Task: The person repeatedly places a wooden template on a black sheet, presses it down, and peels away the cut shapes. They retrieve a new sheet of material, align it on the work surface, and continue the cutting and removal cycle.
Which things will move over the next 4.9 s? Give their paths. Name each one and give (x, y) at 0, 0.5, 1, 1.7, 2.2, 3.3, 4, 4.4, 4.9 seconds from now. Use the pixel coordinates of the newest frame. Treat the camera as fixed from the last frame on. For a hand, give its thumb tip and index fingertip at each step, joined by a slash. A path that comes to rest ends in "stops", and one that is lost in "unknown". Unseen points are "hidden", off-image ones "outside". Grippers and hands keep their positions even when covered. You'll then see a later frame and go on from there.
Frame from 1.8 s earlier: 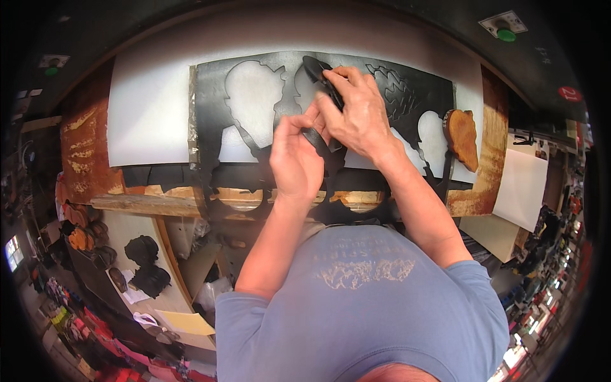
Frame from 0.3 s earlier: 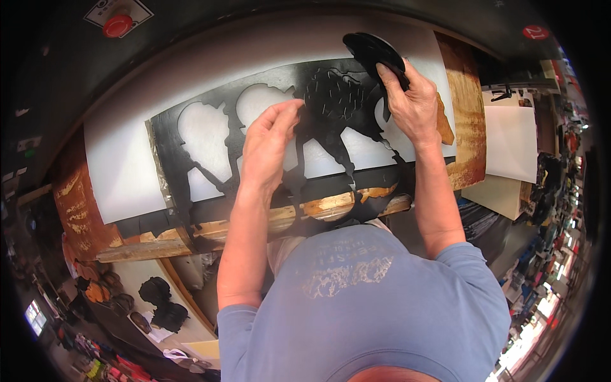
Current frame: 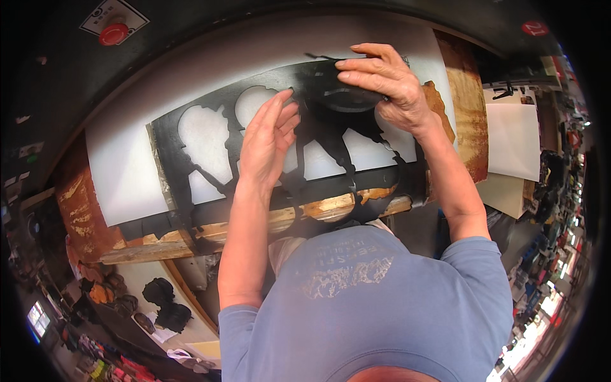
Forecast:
stack of black cut shapes: (349, 92) (330, 107) (336, 92) (344, 106) (350, 110) (348, 110) (367, 82) (370, 85) (333, 187)
black sheet with cut-out holes: (301, 143) (301, 143) (301, 143) (315, 138) (315, 140) (277, 160) stops
left hand: (276, 99)/(289, 94) (316, 102)/(291, 78) (324, 103)/(310, 60) (322, 115)/(328, 83) (321, 117)/(325, 116) (309, 97)/(312, 82) (340, 100)/(331, 84) (349, 117)/(352, 107) (326, 101)/(326, 91)
right hand: (364, 86)/(342, 76) (372, 109)/(328, 100) (342, 101)/(331, 58) (338, 63)/(334, 62) (338, 78)/(346, 86) (367, 119)/(372, 107) (375, 92)/(372, 85) (385, 99)/(381, 89) (357, 191)/(369, 183)

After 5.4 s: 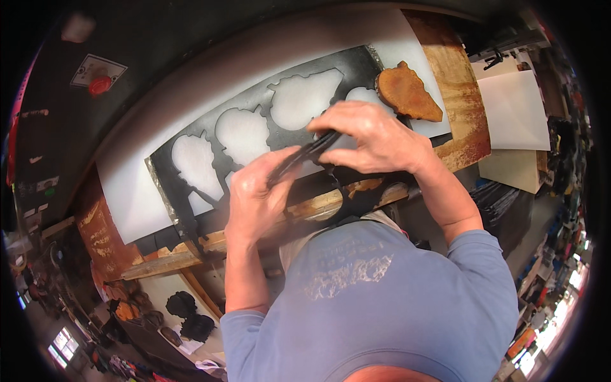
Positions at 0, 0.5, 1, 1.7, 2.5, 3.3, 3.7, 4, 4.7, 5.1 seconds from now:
stack of black cut shapes: (305, 155) (298, 142) (310, 178) (297, 171) (202, 281) (174, 301) (176, 301) (178, 302) (181, 307) (181, 307)
black sheet with cut-out holes: (282, 141) (282, 141) (282, 141) (282, 141) (282, 141) (282, 141) (282, 141) (282, 141) (282, 141) (286, 172)
wooden template: (408, 94) (408, 94) (408, 94) (408, 94) (408, 94) (408, 94) (408, 94) (408, 94) (396, 90) (399, 83)
left hand: (296, 168)/(295, 145) (290, 159)/(282, 134) (265, 201)/(273, 171) (283, 193)/(275, 175) (202, 296)/(199, 290) (177, 288)/(167, 296) (177, 289)/(171, 294) (175, 292)/(170, 298) (188, 210)/(174, 198) (172, 215)/(156, 212)
right hand: (328, 155)/(315, 128) (309, 112)/(304, 110) (302, 132)/(298, 119) (302, 151)/(287, 131) (308, 125)/(300, 117) (321, 100)/(317, 92) (324, 102)/(321, 94) (316, 116)/(308, 109) (382, 98)/(403, 73) (389, 100)/(407, 65)

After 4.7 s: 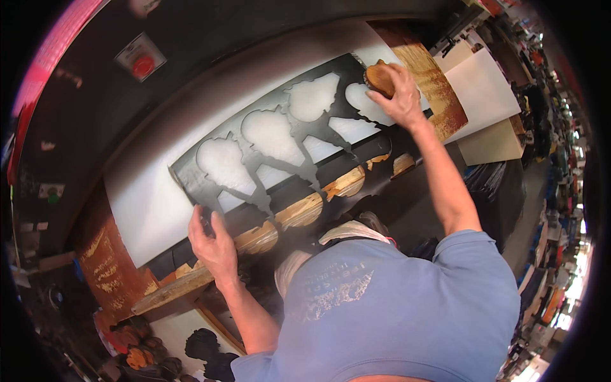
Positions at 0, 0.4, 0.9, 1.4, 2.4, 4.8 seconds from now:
black sheet with cut-out holes: (298, 153) (296, 147) (298, 159) (315, 170) (457, 251) (407, 284)
wooden template: (382, 79) (382, 77) (409, 71) (409, 71) (409, 71) hidden
left hand: (213, 215)/(196, 206) (193, 226)/(173, 229) (185, 221)/(194, 219) (225, 183)/(233, 184) (458, 233)/(455, 227) unknown
right hand: (372, 90)/(383, 67) (377, 94)/(383, 65) (382, 127)/(392, 110) (403, 195)/(400, 189) (474, 320)/(471, 315) (454, 265)/(451, 265)

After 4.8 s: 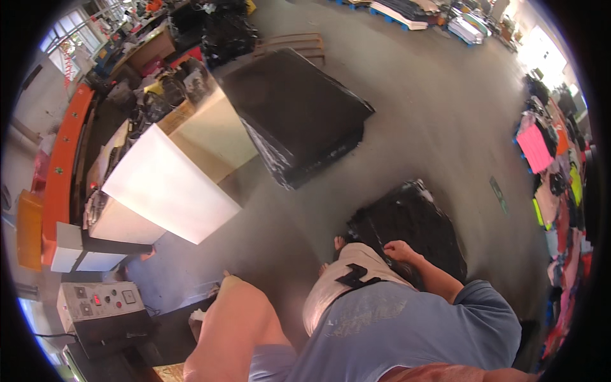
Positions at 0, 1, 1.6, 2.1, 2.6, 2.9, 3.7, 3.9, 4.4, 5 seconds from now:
large uncut black sheet: (296, 110) (296, 110) (296, 110) (291, 125) (287, 118) (285, 114) (310, 115) (319, 100) (360, 33) (324, 169)
right hand: (385, 252)/(385, 249) (362, 170)/(362, 173) (359, 141)/(361, 142) (357, 118)/(363, 115) (347, 114)/(354, 117) (338, 94)/(344, 97) (373, 116)/(376, 120) (381, 116)/(382, 120) (387, 81)/(383, 85) (316, 86)/(316, 90)

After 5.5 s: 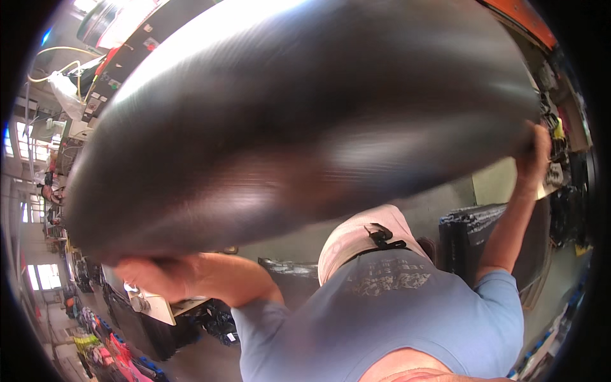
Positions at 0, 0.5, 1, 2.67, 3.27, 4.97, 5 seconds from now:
wooden template: (270, 34) (270, 34) (270, 34) (270, 34) (270, 34) (243, 60) (242, 60)
large uncut black sheet: (301, 124) (254, 92) (211, 71) (214, 65) (219, 69) (208, 66) (207, 66)
left hand: (129, 255)/(109, 227) (207, 177)/(211, 175) (172, 172)/(169, 164) (169, 98)/(164, 100) (169, 87)/(166, 86) (178, 89)/(173, 87) (176, 90)/(171, 88)
right hand: (537, 130)/(529, 116) (355, 122)/(352, 118) (327, 134)/(324, 136) (253, 43)/(267, 36) (262, 43)/(268, 33) (250, 53)/(264, 39) (248, 58)/(260, 41)

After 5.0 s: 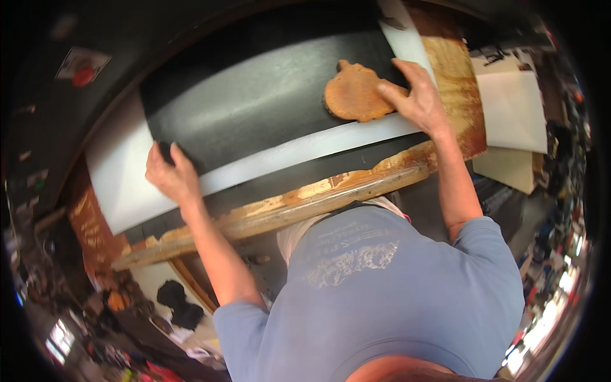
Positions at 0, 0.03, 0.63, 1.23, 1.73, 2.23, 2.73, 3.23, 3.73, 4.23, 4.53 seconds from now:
wooden template: (359, 94) (360, 94) (413, 82) (443, 84) (434, 75) (444, 69) (192, 140) (189, 135) (184, 133) (170, 140) hidden
large uncut black sheet: (267, 95) (266, 94) (270, 95) (277, 87) (284, 93) (269, 101) (260, 90) (260, 90) (260, 90) (260, 90) hidden
sliding tray with white cutting board: (263, 124) (263, 124) (263, 124) (263, 124) (263, 124) (263, 124) (263, 124) (263, 124) (263, 124) (231, 131) (284, 98)
left hand: (178, 141)/(161, 137) (174, 142)/(158, 140) (160, 143)/(152, 139) (152, 137)/(144, 137) (162, 143)/(155, 137) (156, 150)/(153, 139) (134, 172)/(139, 150) (139, 161)/(149, 138) (144, 184)/(153, 169) (202, 186)/(205, 195) (190, 169)/(190, 182)
right hand: (382, 88)/(396, 56) (377, 98)/(390, 59) (404, 102)/(418, 61) (387, 71)/(405, 85) (415, 86)/(431, 77) (424, 74)/(438, 53) (229, 145)/(178, 152) (211, 167)/(189, 122) (207, 165)/(181, 120) (350, 6)/(351, 13) (342, 104)/(346, 113)

